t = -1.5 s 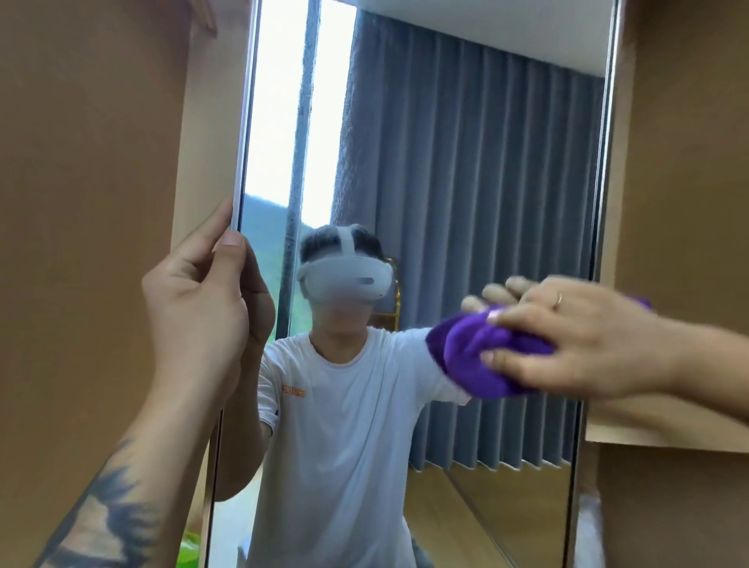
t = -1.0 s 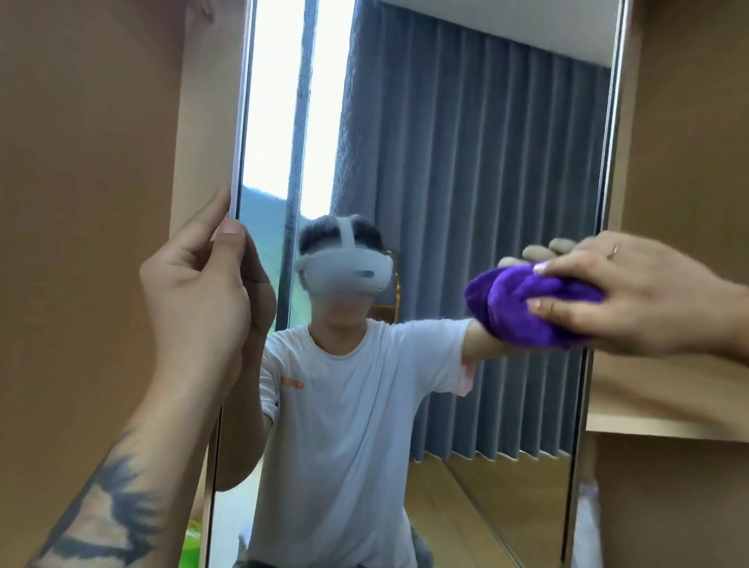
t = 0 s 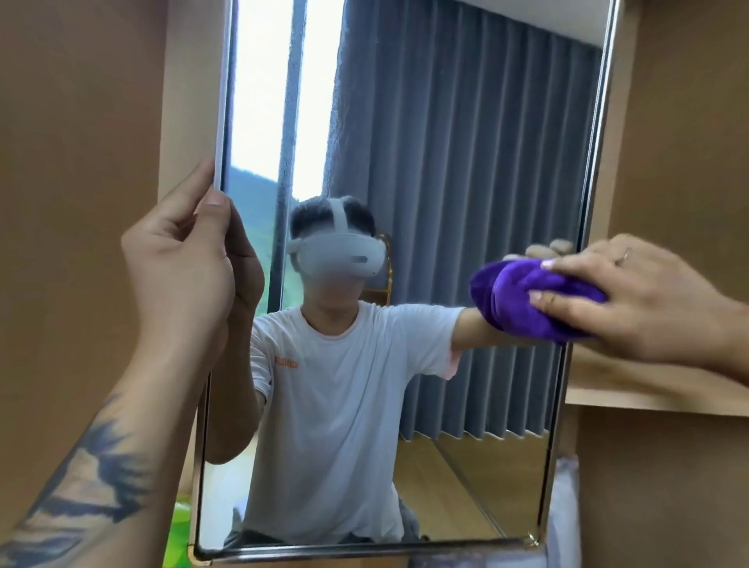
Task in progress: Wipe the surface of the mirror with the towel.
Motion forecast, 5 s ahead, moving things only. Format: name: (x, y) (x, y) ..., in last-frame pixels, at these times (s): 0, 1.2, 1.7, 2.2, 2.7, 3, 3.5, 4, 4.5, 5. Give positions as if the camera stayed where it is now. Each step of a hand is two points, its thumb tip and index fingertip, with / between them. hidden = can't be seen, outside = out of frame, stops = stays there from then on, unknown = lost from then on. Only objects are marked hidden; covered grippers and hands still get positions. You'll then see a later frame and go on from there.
purple towel: (538, 300) (455, 164) (404, 175) (377, 164) (336, 217) (298, 249) (272, 239) (273, 202) (319, 176) (321, 214)
metal-framed mirror: (398, 262) (399, 270) (403, 280) (404, 277) (400, 283) (405, 281) (399, 280) (389, 285) (394, 283) (389, 291)
left hand: (217, 200)/(213, 169) (215, 230)/(205, 191) (213, 242)/(205, 203) (212, 246)/(205, 207) (216, 256)/(211, 213) (214, 262)/(210, 219) (213, 279)/(219, 236) (184, 267)/(218, 241) (180, 272)/(212, 246) (196, 281)/(212, 250)
right hand: (546, 302)/(529, 275) (447, 195)/(461, 149) (399, 205)/(407, 159) (375, 204)/(378, 157) (339, 249)/(336, 205) (309, 261)/(295, 226) (286, 252)/(268, 211) (288, 227)/(268, 176) (321, 209)/(311, 158) (324, 243)/(320, 198)

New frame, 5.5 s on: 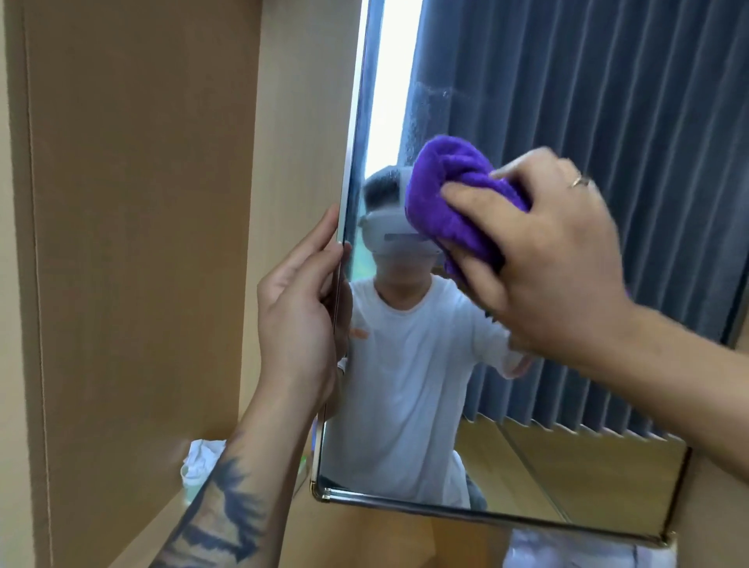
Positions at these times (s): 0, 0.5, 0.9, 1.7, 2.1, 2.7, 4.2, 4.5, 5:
purple towel: (459, 199) (416, 249) (379, 326) (453, 403) (483, 431) (534, 430) (626, 493) (625, 423) (614, 423)
metal-framed mirror: (529, 255) (525, 257) (523, 260) (531, 268) (531, 271) (527, 278) (514, 282) (509, 299) (509, 299)
left hand: (339, 251)/(340, 212) (333, 258)/(340, 222) (329, 277)/(345, 244) (352, 288)/(332, 241) (352, 288)/(332, 242) (339, 287)/(330, 249) (330, 298)/(317, 254) (333, 302)/(319, 257) (331, 303)/(312, 261)
right hand: (456, 231)/(460, 182) (421, 287)/(429, 196) (405, 323)/(373, 287) (464, 400)/(427, 375) (484, 430)/(456, 409) (550, 429)/(509, 414) (647, 495)/(599, 479) (617, 447)/(622, 400) (603, 459)/(594, 429)

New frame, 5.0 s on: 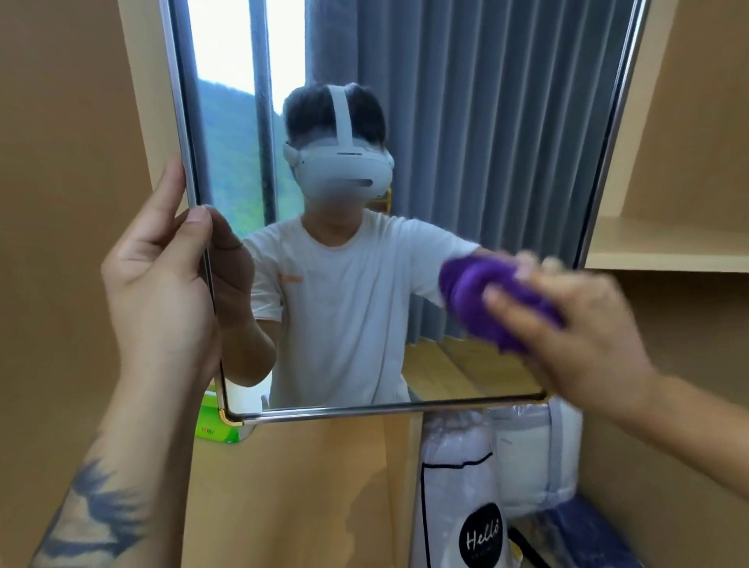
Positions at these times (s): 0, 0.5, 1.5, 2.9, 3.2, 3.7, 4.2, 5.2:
purple towel: (497, 303) (422, 334) (363, 384) (287, 398) (257, 282) (250, 310) (254, 262) (374, 378)
metal-framed mirror: (400, 199) (407, 200) (421, 193) (433, 193) (434, 187) (435, 183) (434, 177) (425, 186)
left hand: (205, 221)/(176, 176) (202, 221)/(174, 174) (204, 226)/(177, 177) (209, 241)/(189, 196) (210, 244)/(201, 202) (207, 245)/(199, 200) (196, 247)/(192, 200) (195, 240)/(183, 202)
right hand: (488, 335)/(482, 311) (430, 344)/(411, 306) (367, 386)/(331, 368) (299, 410)/(254, 396) (284, 293)/(247, 260) (277, 321)/(236, 291) (281, 282)/(243, 243) (378, 384)/(358, 355)

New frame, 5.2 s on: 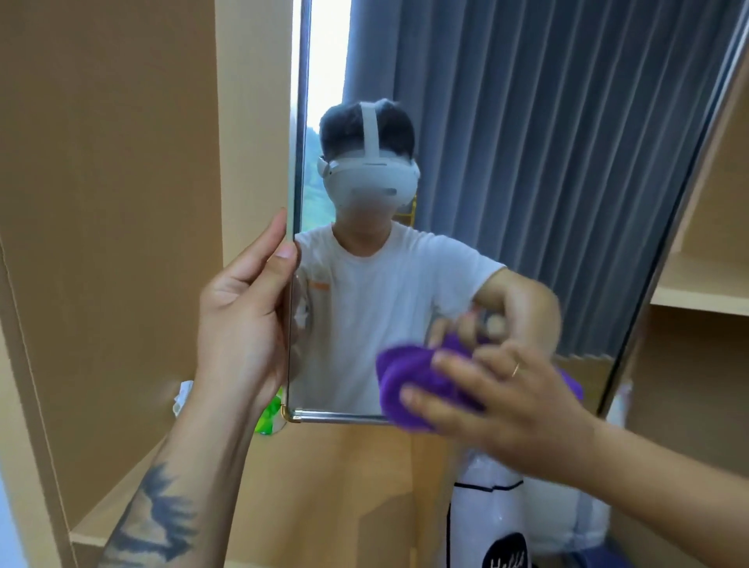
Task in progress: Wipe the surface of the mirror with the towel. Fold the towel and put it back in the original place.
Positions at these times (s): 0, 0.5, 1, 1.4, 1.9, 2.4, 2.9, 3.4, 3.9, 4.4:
purple towel: (431, 386) (454, 394) (441, 413) (429, 432) (589, 153) hidden hidden hidden hidden hidden
metal-framed mirror: (486, 208) (473, 225) (493, 133) (521, 6) outside stops
left hand: (292, 243)/(287, 209) (290, 258)/(274, 220) unknown
right hand: (433, 393)/(417, 363) (454, 404)/(436, 379) unknown

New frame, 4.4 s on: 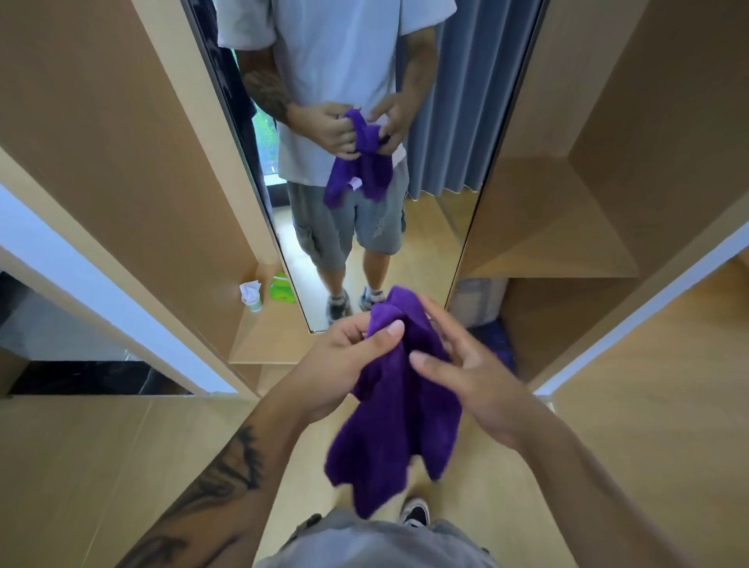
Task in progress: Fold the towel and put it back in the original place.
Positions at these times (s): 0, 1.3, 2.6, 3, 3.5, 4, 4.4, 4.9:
purple towel: (396, 401) (376, 347) (401, 343) (423, 356) (441, 333) (434, 351) (412, 348) (403, 321)
left hand: (401, 325)/(413, 341) (305, 276)/(323, 297) (294, 292)/(299, 291) (328, 339)/(325, 319) (328, 318)/(329, 304) (371, 308)/(365, 315) (416, 303)/(421, 310) (402, 299)/(414, 295)
right hand: (407, 353)/(412, 293) (456, 351)/(463, 347) (501, 342)/(497, 334) (520, 359)/(517, 349) (542, 349)/(547, 343) (508, 333)/(510, 335) (418, 312)/(415, 313) (438, 326)/(449, 305)

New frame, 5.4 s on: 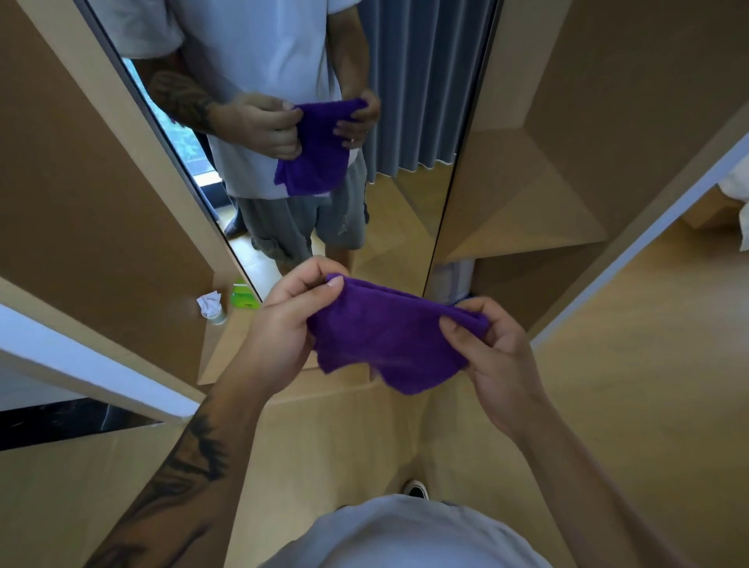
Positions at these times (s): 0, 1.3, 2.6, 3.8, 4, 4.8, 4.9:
purple towel: (394, 334) (409, 388) (261, 399) (246, 359) (243, 360) (231, 355) (231, 355)
left hand: (341, 283)/(350, 291) (384, 415)/(372, 391) (261, 423)/(254, 405) (233, 369)/(230, 354) (243, 371)/(231, 356) (286, 412)/(269, 394) (291, 413)/(272, 394)
right hand: (443, 320)/(444, 317) (430, 409)/(420, 367) (296, 404)/(287, 384) (266, 367)/(262, 351) (266, 378)/(262, 353) (286, 399)/(285, 370) (294, 397)/(291, 367)

